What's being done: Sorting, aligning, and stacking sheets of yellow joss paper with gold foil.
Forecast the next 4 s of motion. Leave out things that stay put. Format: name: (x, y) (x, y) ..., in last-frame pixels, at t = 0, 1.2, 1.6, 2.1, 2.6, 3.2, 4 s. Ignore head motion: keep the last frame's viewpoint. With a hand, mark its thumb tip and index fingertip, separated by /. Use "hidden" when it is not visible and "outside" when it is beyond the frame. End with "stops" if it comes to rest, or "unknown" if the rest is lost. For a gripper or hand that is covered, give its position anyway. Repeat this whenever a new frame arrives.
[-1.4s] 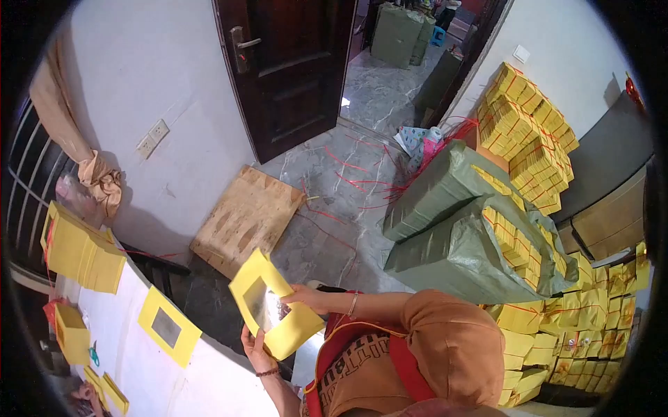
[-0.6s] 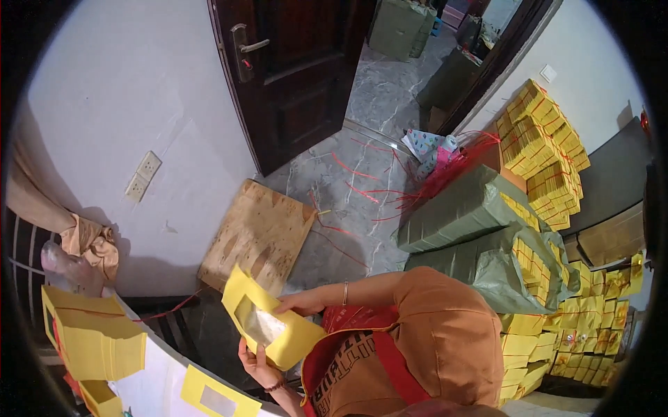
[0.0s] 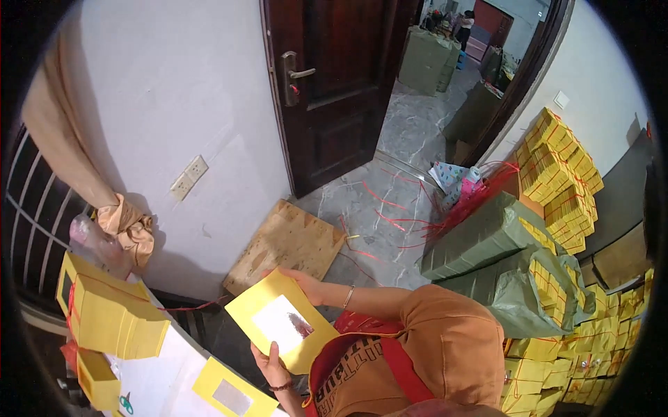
thin sheaf of yellow foil joss paper: (281, 321) (232, 392) (233, 395) (233, 406) stops
left hand: (275, 344)/(257, 332) (238, 409)/(218, 403) (238, 411)/(220, 410) (324, 390)/(310, 384) (397, 384)/(393, 372) unknown
right hand: (278, 270)/(261, 275) (223, 343)/(224, 347) (241, 390)/(235, 368) (319, 375)/(312, 371) (378, 363)/(373, 362) unknown

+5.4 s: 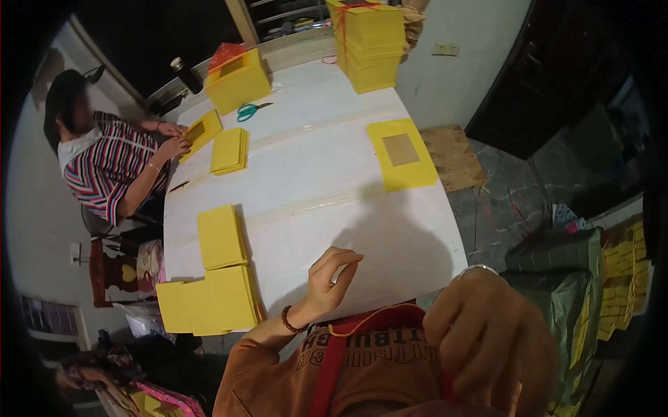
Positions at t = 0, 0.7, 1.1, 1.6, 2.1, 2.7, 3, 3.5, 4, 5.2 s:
red plastic tie string: (344, 13) (344, 13) (344, 13) (344, 13) (344, 13) (346, 13) (341, 15) (346, 8) (344, 4) (359, 97)
left hand: (352, 263)/(359, 256) (437, 222)/(432, 206) (434, 227)/(428, 211) (437, 241)/(431, 228) (392, 119)/(390, 114) (340, 12)/(317, 20) (320, 22)/(320, 31) outside/(330, 2) outside (354, 86)/(345, 84)
right hand: outside/(496, 409) (623, 208)/(619, 215) (622, 168)/(620, 163) (542, 113)/(537, 117) (446, 62)/(440, 64) (364, 9)/(358, 4) (378, 20)/(367, 28) (365, 9)/(355, 6) (359, 2)/(360, 12) (402, 72)/(403, 74)

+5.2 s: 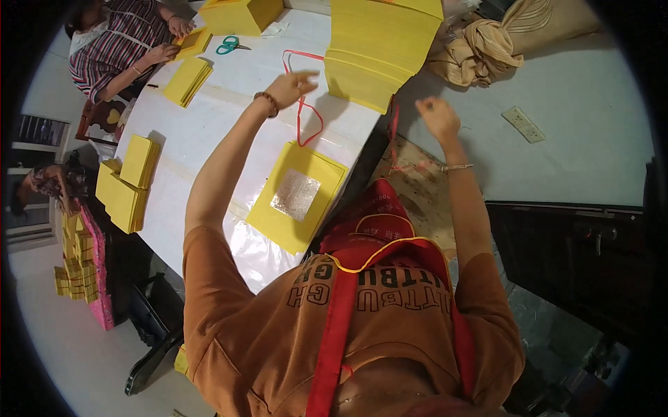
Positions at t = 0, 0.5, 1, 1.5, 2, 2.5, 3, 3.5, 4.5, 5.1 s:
thick stack of yellow foil joss paper: (384, 27) (384, 27) (384, 27) (384, 27) (384, 27) (391, 25) (384, 18) (383, 6) (389, 5) (392, 3)
left hand: (314, 88)/(316, 77) (329, 57)/(323, 31) (333, 52)/(324, 20) (332, 51)/(324, 22) (346, 58)/(329, 36) (349, 56)/(336, 38) (343, 51)/(335, 34) (348, 41)/(334, 26) (337, 32)/(336, 13) (338, 61)/(337, 40)
right hand: (415, 107)/(422, 108) (411, 76)/(408, 75) (414, 72)/(423, 74) (410, 74)/(421, 76) (404, 74)/(416, 74) (404, 64)/(437, 56) (402, 57)/(438, 29) (404, 50)/(437, 27) (415, 21)/(421, 25) (420, 13)/(415, 16)

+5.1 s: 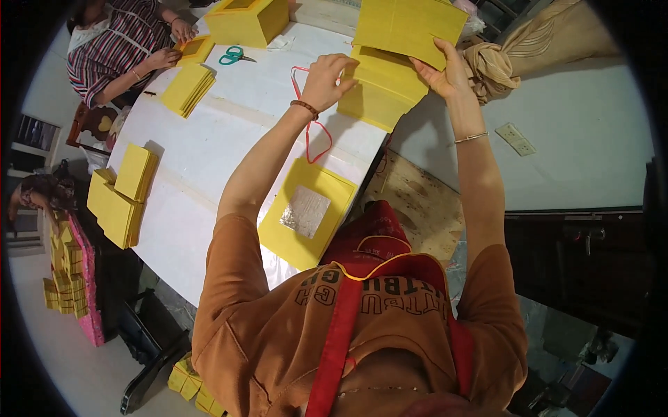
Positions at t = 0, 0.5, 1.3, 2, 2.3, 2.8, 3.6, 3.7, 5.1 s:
thick stack of yellow foil joss paper: (409, 27) (410, 34) (406, 41) (409, 32) (409, 31) (410, 32) (408, 33) stops
left hand: (353, 80)/(354, 59) (360, 77)/(370, 57) (359, 72)/(368, 54) (362, 63)/(366, 46) (363, 63)/(364, 49) (362, 66)/(370, 49) (345, 69)/(362, 69) (345, 69)/(362, 69) (359, 63)/(365, 54)
right hand: (435, 39)/(428, 40) (437, 41)/(428, 41) (436, 41)/(425, 42) (436, 39)/(425, 39) (437, 39)/(428, 40) (437, 39)/(428, 40) (434, 40)/(425, 40) (435, 40)/(425, 40) (434, 57)/(431, 60)

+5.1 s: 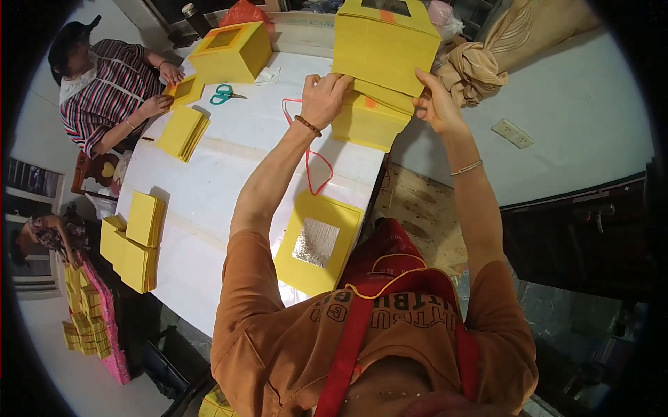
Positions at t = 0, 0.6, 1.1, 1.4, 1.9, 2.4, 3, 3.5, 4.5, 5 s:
thick stack of yellow foil joss paper: (384, 46) (381, 44) (382, 44) (373, 46) (358, 42) (292, 35) (243, 220) (236, 287) (246, 279) (244, 283)
left hand: (345, 88)/(350, 79) (342, 82)/(347, 72) (341, 99)/(347, 89) (303, 51)/(297, 45) (311, 26)/(325, 31) outside (186, 236)/(202, 228) (203, 312)/(212, 297) (215, 299)/(227, 290) (218, 300)/(232, 290)
right hand: (418, 70)/(415, 73) (404, 105)/(376, 112) (447, 69)/(404, 75) (433, 62)/(398, 74) (420, 48)/(387, 58) (376, 6)/(344, 10) (296, 208)/(265, 219) (270, 276)/(254, 287) (281, 285)/(277, 270) (279, 286)/(278, 272)

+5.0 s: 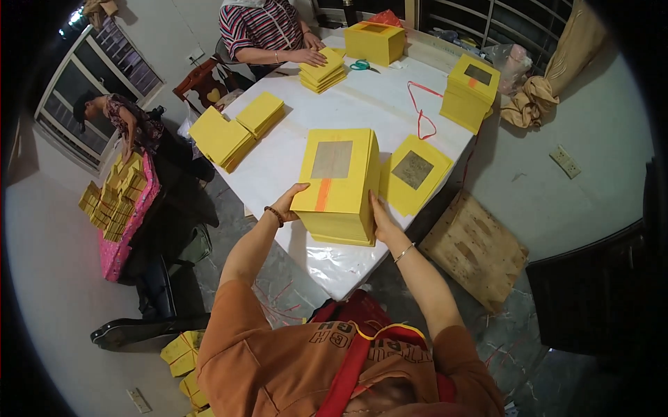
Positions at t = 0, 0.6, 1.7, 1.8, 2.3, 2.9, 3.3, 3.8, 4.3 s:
thick stack of yellow foil joss paper: (337, 182) (338, 184) (330, 206) (331, 207) (333, 209) (339, 222) (337, 227) (333, 228) (339, 235)
left hand: (306, 184)/(318, 189) (304, 181)/(318, 189) (300, 197)/(314, 205) (304, 172)/(322, 180) (324, 135)/(352, 145) (333, 160)/(352, 177) (330, 163)/(349, 179) (323, 148)/(350, 168) (335, 175)/(354, 192)
right hand: (371, 192)/(366, 193) (367, 204)/(362, 207) (366, 234)/(365, 239) (399, 213)/(402, 209) (410, 188)/(391, 172) (399, 210)/(387, 199) (399, 213)/(386, 203) (399, 206)/(386, 199) (397, 220)/(388, 209)

